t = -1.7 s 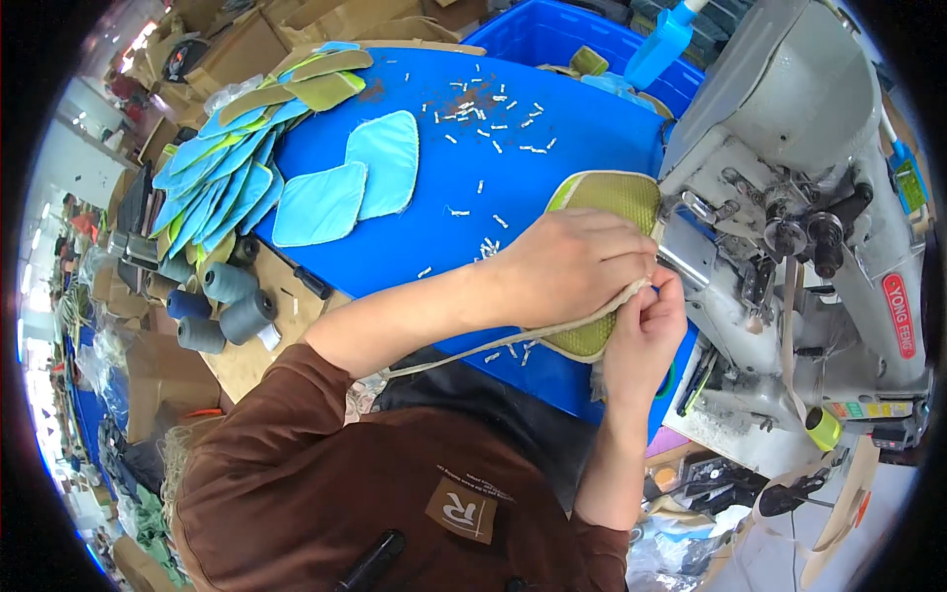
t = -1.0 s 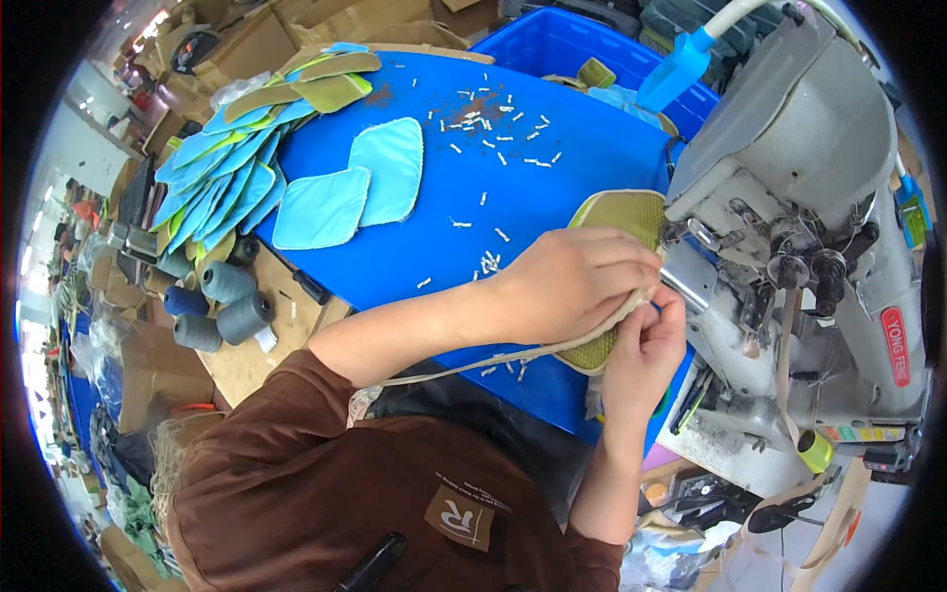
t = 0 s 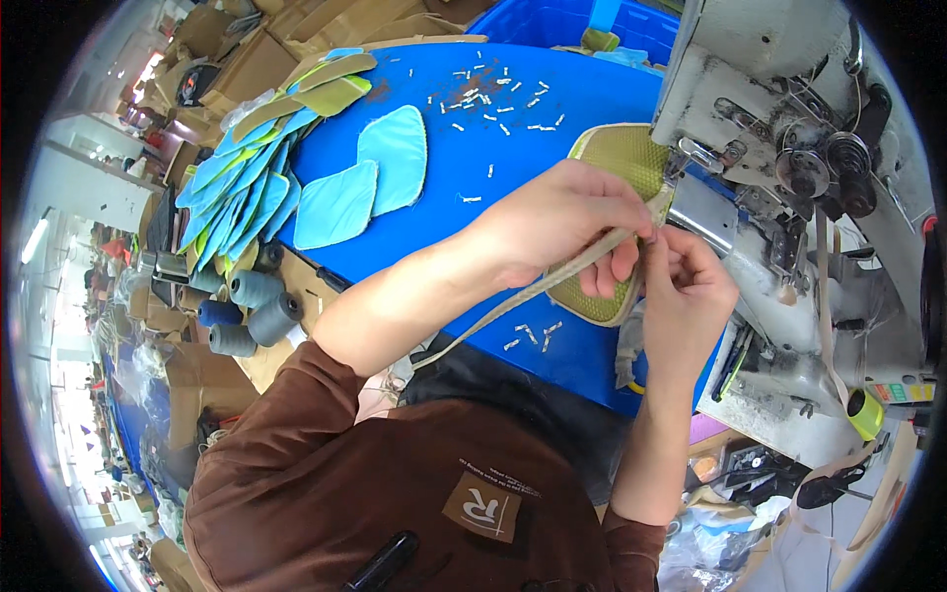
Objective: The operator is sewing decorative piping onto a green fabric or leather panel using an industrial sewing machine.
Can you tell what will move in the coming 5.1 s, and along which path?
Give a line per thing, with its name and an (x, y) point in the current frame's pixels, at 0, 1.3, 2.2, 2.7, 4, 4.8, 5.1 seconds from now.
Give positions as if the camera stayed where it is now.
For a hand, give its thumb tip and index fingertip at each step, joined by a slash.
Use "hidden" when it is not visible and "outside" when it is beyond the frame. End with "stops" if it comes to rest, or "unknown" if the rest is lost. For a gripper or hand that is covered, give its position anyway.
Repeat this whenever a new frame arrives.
green mesh panel with blue lining: (614, 185) (623, 193) (622, 216) (623, 193) (627, 202) (627, 250) (627, 254)
scissors with green and yellow handles: (630, 352) (727, 339) (715, 339) (648, 374) (660, 344) (737, 334) (763, 308)
beige piping strip: (555, 277) (658, 231) (621, 251) (507, 309) (487, 313) (664, 201) (424, 319)
left hand: (648, 210)/(641, 240) (651, 242)/(657, 268) (628, 263)/(620, 281) (663, 221)/(655, 249) (667, 230)/(643, 247) (655, 199)/(652, 190) (662, 206)/(663, 194)
right hand: (651, 237)/(647, 232) (722, 383)/(732, 372) (693, 365)/(728, 345) (683, 404)/(609, 402) (716, 358)/(619, 376) (743, 368)/(739, 367) (753, 352)/(774, 337)

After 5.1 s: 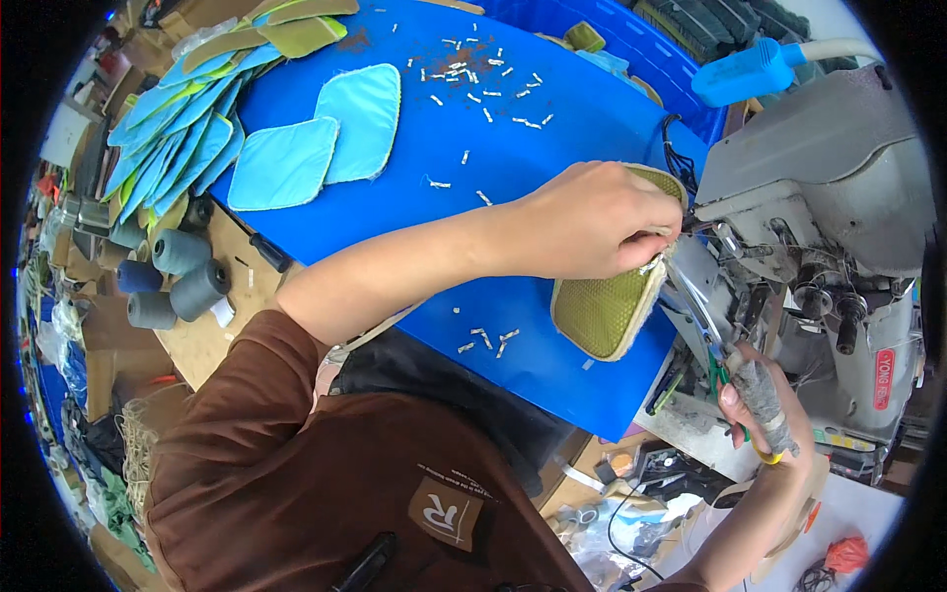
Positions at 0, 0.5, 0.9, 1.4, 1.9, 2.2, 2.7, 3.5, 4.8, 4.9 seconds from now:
scissors with green and yellow handles: (727, 360) (735, 340) (719, 354) (608, 368) (609, 388) stops
beige piping strip: (388, 323) (401, 314) (387, 326) (620, 243) (462, 294) (426, 303) (446, 288) (639, 235) (632, 250) (631, 228)
left hand: (656, 250)/(660, 239) (665, 249)/(672, 246) (659, 244)/(666, 240) (637, 265)/(630, 254) (648, 255)/(630, 256) (639, 269)/(679, 260) (641, 273)/(655, 266) (657, 256)/(655, 236) (653, 265)/(634, 257) (654, 247)/(626, 253)
right hand: (714, 395)/(720, 374) (704, 389)/(750, 359) (705, 385)/(742, 369) (611, 395)/(630, 376) (650, 273)/(663, 258) (652, 300)/(661, 294) (651, 300)/(660, 292) (658, 281)/(656, 269) (665, 267)/(654, 271) (663, 267)/(653, 269)

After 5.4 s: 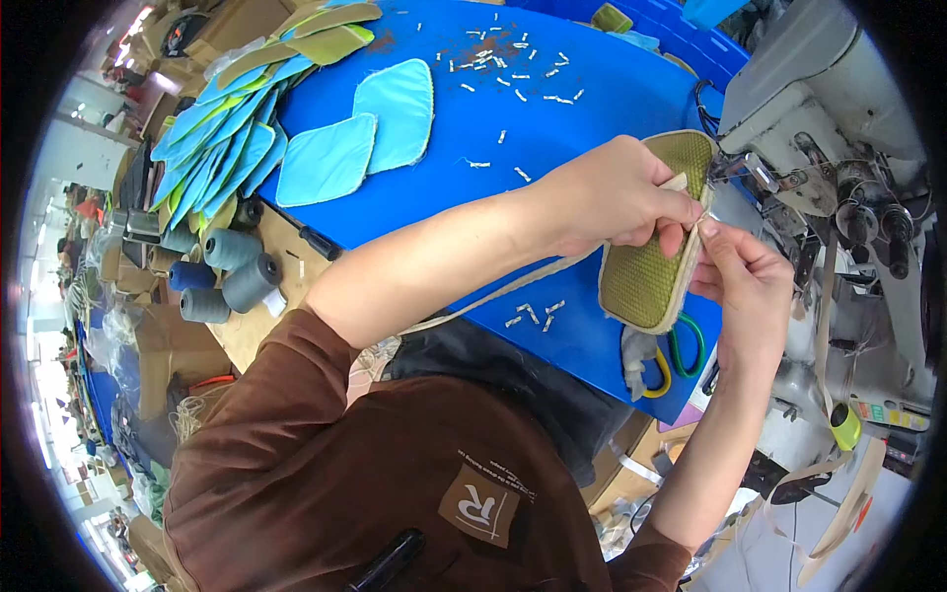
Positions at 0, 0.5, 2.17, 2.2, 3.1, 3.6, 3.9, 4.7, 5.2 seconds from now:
green mesh panel with blue lining: (654, 249) (646, 242) (640, 249) (639, 248) (646, 196) (663, 150) (646, 150) (689, 160) (611, 132)
scissors with green and yellow handles: (658, 343) (658, 343) (658, 343) (658, 343) (658, 343) (658, 343) (658, 343) (657, 320) (633, 326)
beige piping strip: (518, 283) (504, 271) (450, 280) (449, 278) (450, 273) (436, 292) hidden hidden hidden
left hand: (700, 208)/(677, 237) (702, 215)/(671, 238) (659, 233)/(687, 225) (658, 234)/(688, 228) (665, 220)/(699, 201) (648, 232)/(696, 223) (653, 233)/(677, 214) (669, 244)/(695, 182) (556, 167)/(587, 130)
right hand: (707, 222)/(694, 227) (711, 221)/(692, 225) (693, 230)/(683, 229) (692, 231)/(682, 229) (689, 229)/(681, 219) (685, 228)/(681, 221) (685, 229)/(673, 221) (655, 336)/(686, 304) (608, 347)/(653, 330)

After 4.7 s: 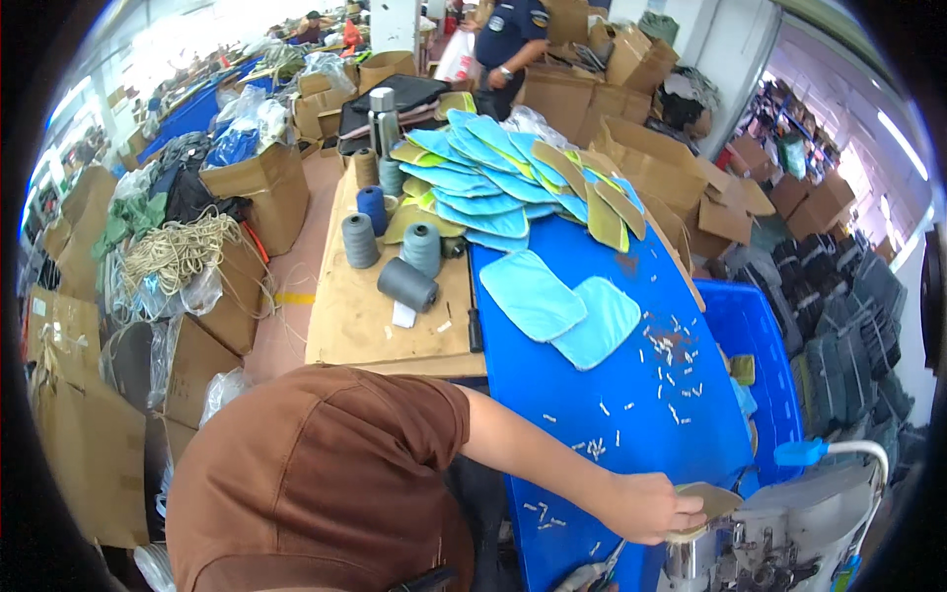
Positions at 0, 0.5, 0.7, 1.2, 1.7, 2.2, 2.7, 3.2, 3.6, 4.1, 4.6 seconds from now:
green mesh panel with blue lining: (707, 503) (687, 459) (681, 458) (799, 364) hidden hidden hidden hidden hidden hidden hidden
green mesh panel with blue lining: (531, 295) (531, 295) (531, 295) (531, 295) (531, 295) (531, 295) (531, 295) (531, 295) (563, 271) (560, 466) (583, 507)
scissors with green and yellow handles: (604, 573) (593, 563) (627, 531) (600, 564) (602, 579) (615, 569) stops
beige piping strip: hidden hidden hidden hidden hidden (653, 486) (610, 513) (623, 511) (612, 521) (593, 521) (606, 544)
left hand: (653, 538)/(699, 517) (643, 450)/(678, 447) (639, 452)/(673, 445) (739, 423)/(768, 376) (703, 505)/(688, 500) (678, 458)/(674, 474) (681, 408)/(673, 424) (590, 478)/(616, 453) (527, 274)/(531, 264) (570, 473)/(591, 465) (624, 508)/(632, 499)
right hand: (583, 583)/(621, 580) (556, 565)/(590, 578) (587, 521)/(622, 545) (572, 577)/(603, 586) outside (631, 509)/(606, 507) (580, 539)/(556, 538) (607, 527)/(597, 519) (601, 528)/(596, 524) (584, 534)/(595, 538) (593, 555)/(602, 560)

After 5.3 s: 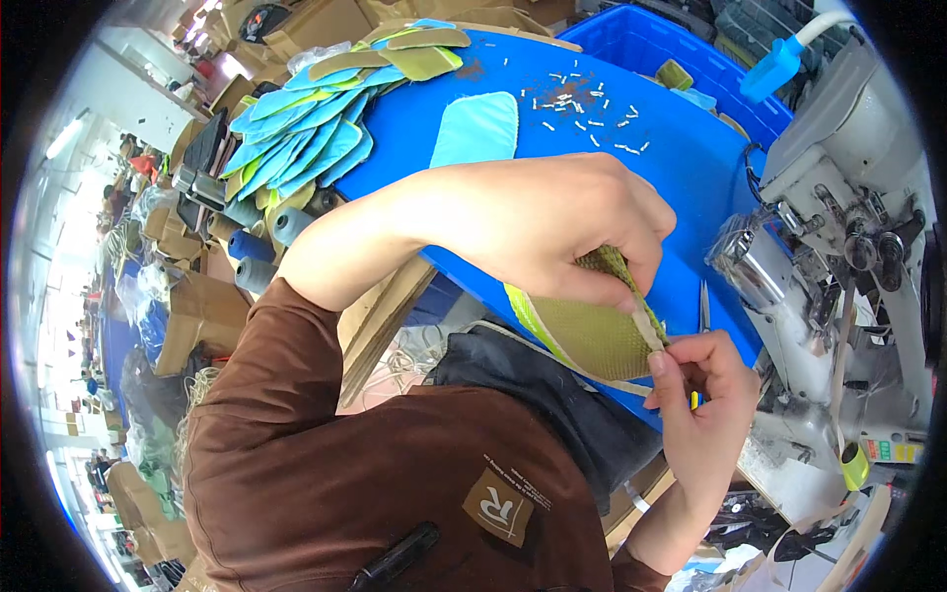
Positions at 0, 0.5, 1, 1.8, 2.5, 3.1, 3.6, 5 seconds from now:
green mesh panel with blue lining: (589, 318) (623, 261) (648, 328) (651, 283) (670, 245) (685, 261) (728, 219) (709, 264)
beige piping strip: (650, 336) (616, 384) (605, 377) (637, 382) (658, 349) (661, 338) (640, 388) (549, 316)
left hand: (619, 311)/(622, 294) (580, 308)/(606, 324) (595, 334)/(617, 315) (707, 264)/(712, 252) (739, 219)/(744, 217) (724, 219)/(746, 199) (715, 289)/(735, 272) (335, 297)/(322, 313)
right hand: (652, 355)/(667, 357) (649, 378)/(662, 359) (654, 358)/(675, 346) (698, 322)/(694, 328) (744, 263)/(723, 279) (733, 272)/(721, 270) (540, 471)/(563, 446) (711, 360)/(674, 357)

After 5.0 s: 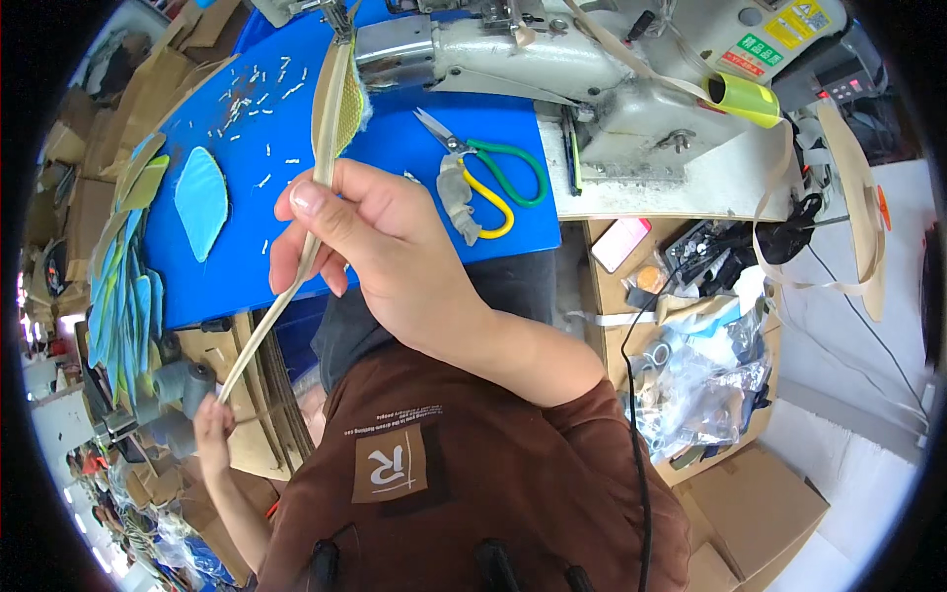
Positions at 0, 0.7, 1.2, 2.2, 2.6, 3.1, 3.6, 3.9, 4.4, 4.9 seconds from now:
green mesh panel with blue lining: (343, 101) (343, 101) (348, 77) (326, 70) (354, 58) (360, 66) (332, 63) (325, 57) (327, 57) (330, 47)
beige piping strip: (303, 269) (335, 199) (318, 255) (334, 213) (301, 163) (310, 190) (330, 206) (340, 198) stops
left hand: (215, 400)/(222, 419) (145, 492)/(140, 507) (362, 125)/(356, 77) (346, 140)/(356, 105) (342, 92)/(338, 67) (342, 95)/(343, 74) (347, 114)/(354, 86) (352, 110)/(362, 87) (344, 102)/(349, 76) (346, 103)/(359, 79)
right hand: (303, 182)/(288, 216) (320, 217)/(306, 250) (299, 338)/(286, 336) (375, 118)/(376, 111) (337, 93)/(352, 98) (343, 96)/(360, 103) (371, 113)/(373, 113) (378, 105)/(376, 108) (350, 111)/(362, 111) (378, 107)/(377, 106)

